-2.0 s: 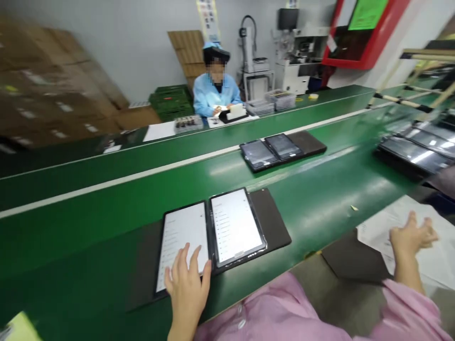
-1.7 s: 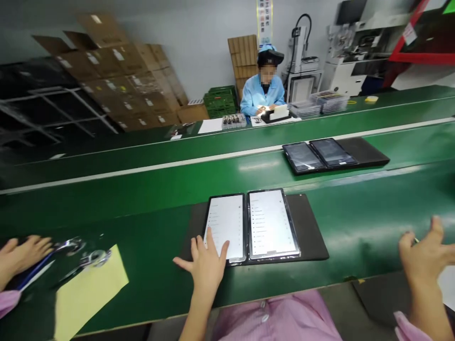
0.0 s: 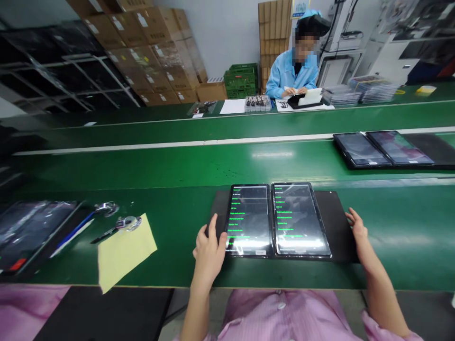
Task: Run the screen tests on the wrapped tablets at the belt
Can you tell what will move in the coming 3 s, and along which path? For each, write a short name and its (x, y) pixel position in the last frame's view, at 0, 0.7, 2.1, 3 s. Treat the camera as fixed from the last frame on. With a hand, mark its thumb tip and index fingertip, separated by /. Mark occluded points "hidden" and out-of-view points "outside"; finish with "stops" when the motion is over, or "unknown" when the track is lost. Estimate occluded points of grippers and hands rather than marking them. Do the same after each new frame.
left hand: (220, 232)/(213, 218) (233, 227)/(228, 226) (273, 208)/(263, 205) (258, 195)/(257, 195)
right hand: (354, 220)/(347, 205) (293, 239)/(291, 223) (300, 191)/(298, 197) (310, 176)/(298, 181)

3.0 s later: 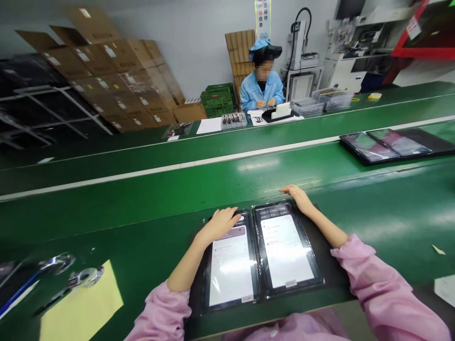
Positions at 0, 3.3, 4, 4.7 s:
left hand: (239, 215)/(240, 215) (241, 243)/(246, 210) (250, 244)/(251, 222) (250, 229)/(253, 227)
right hand: (287, 188)/(278, 193) (321, 225)/(311, 219) (314, 228)/(304, 220) (307, 228)/(303, 220)

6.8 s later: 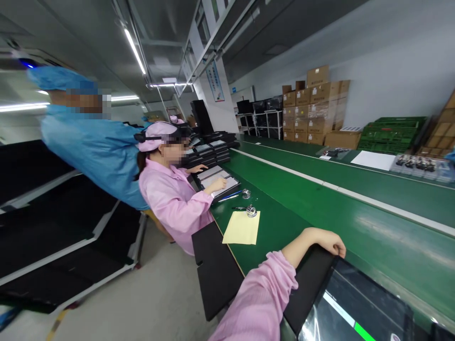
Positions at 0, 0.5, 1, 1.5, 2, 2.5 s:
left hand: (333, 253)/(339, 260) (335, 263)/(337, 261) (338, 264)/(334, 258) (332, 266)/(339, 262) (301, 296)/(306, 275) (304, 306)/(311, 271)

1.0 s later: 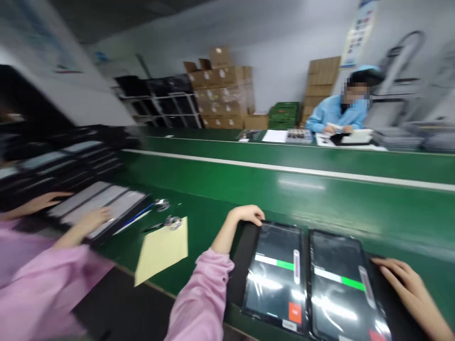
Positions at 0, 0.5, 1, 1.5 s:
left hand: (263, 229)/(261, 225) (258, 234)/(263, 227) (240, 276)/(242, 255) (244, 281)/(244, 249)
right hand: (382, 269)/(372, 265) (393, 281)/(379, 274) (363, 324)/(349, 311) outside/(319, 325)

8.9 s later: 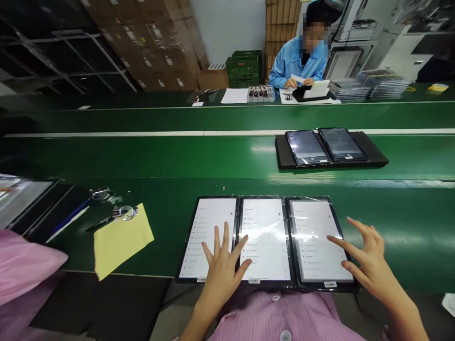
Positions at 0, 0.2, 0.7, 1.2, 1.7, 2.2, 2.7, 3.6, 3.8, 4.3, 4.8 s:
left hand: (246, 255)/(247, 235) (236, 249)/(225, 226) (233, 258)/(236, 241) (220, 257)/(222, 243) (224, 255)/(222, 240) (258, 254)/(259, 235) (222, 246)/(222, 231) (206, 219)/(209, 204) (233, 217)/(237, 198) (234, 231)/(238, 215) (220, 216)/(222, 209)
right hand: (338, 257)/(326, 238) (348, 252)/(337, 232) (311, 259)/(302, 242) (323, 256)/(311, 237) (313, 247)/(305, 229) (322, 255)/(319, 229) (325, 251)/(325, 224) (300, 226)/(294, 207) (272, 219)/(271, 205) (278, 228)/(277, 214) (307, 217)/(307, 209)

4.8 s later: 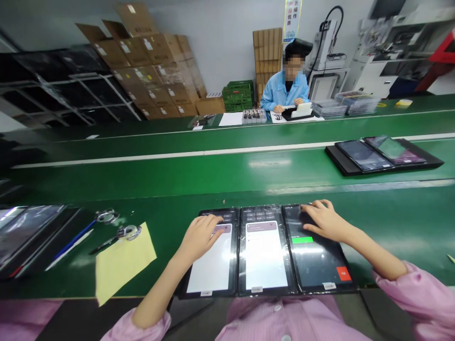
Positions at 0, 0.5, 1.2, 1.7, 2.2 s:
left hand: (222, 229)/(222, 222) (231, 222)/(233, 213) (245, 199)/(243, 204) (249, 195)/(242, 204) (288, 195)/(276, 210)
right hand: (303, 223)/(302, 216) (275, 231)/(274, 221) (337, 182)/(326, 188) (329, 184)/(320, 191) (319, 188)/(312, 197)

